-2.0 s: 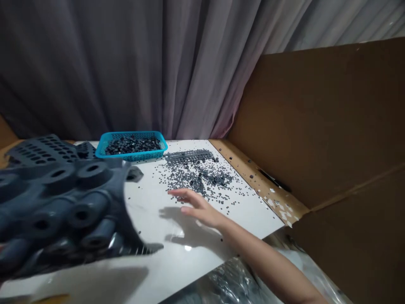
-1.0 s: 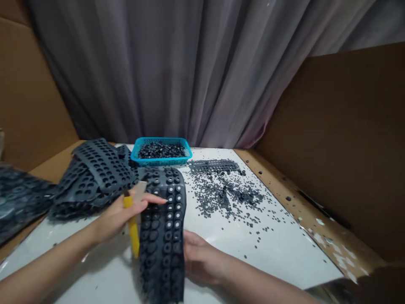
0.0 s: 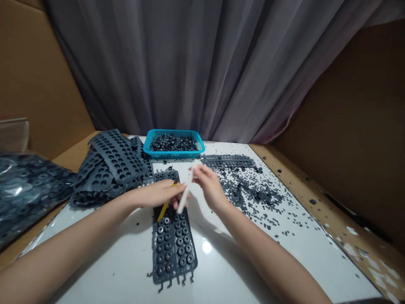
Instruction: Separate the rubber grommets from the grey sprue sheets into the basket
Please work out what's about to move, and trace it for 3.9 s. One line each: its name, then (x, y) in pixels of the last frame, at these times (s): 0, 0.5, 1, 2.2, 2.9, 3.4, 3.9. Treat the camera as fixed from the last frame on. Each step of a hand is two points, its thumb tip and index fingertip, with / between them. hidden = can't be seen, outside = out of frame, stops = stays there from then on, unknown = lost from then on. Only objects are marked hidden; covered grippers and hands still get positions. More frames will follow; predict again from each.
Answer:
grey rubber sprue sheet with grommets: (173, 232) (173, 232) (172, 227) (169, 138) (156, 131) (156, 134) (148, 128)
yellow stick tool: (166, 205) (207, 184) (199, 175) stops
white stick tool: (186, 190) (219, 197) (216, 181) (216, 181) hidden hidden hidden
left hand: (191, 185)/(191, 203) (205, 164)/(196, 174) (169, 173)/(170, 170) (165, 101)/(173, 119) (170, 107)/(168, 123) (163, 107)/(174, 124) (148, 96)/(151, 112)
right hand: (194, 169)/(188, 174) (214, 174)/(211, 171) (175, 172)/(175, 172) (189, 102)/(191, 121) (173, 118)/(175, 128) (177, 111)/(179, 124) (185, 107)/(184, 119)

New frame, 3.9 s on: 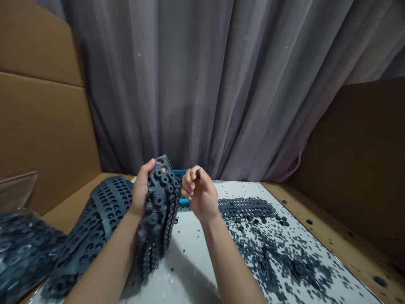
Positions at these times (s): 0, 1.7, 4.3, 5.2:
grey rubber sprue sheet with grommets: (158, 211) (156, 205) (148, 219) (161, 219)
left hand: (159, 159)/(161, 174) (149, 165)/(151, 168) (140, 163)/(133, 186) (160, 169)/(152, 189)
right hand: (197, 169)/(195, 181) (173, 177)/(178, 190) (186, 178)/(188, 194) (170, 182)/(175, 198)

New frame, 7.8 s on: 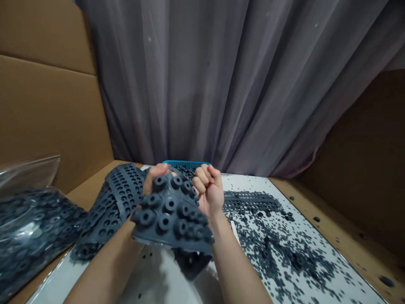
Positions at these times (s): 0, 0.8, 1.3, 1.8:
grey rubber sprue sheet with grommets: (172, 218) (166, 203) (159, 203) (184, 205)
right hand: (211, 164)/(213, 181) (194, 167)/(196, 183) (213, 158)/(213, 170) (196, 171)/(196, 176)

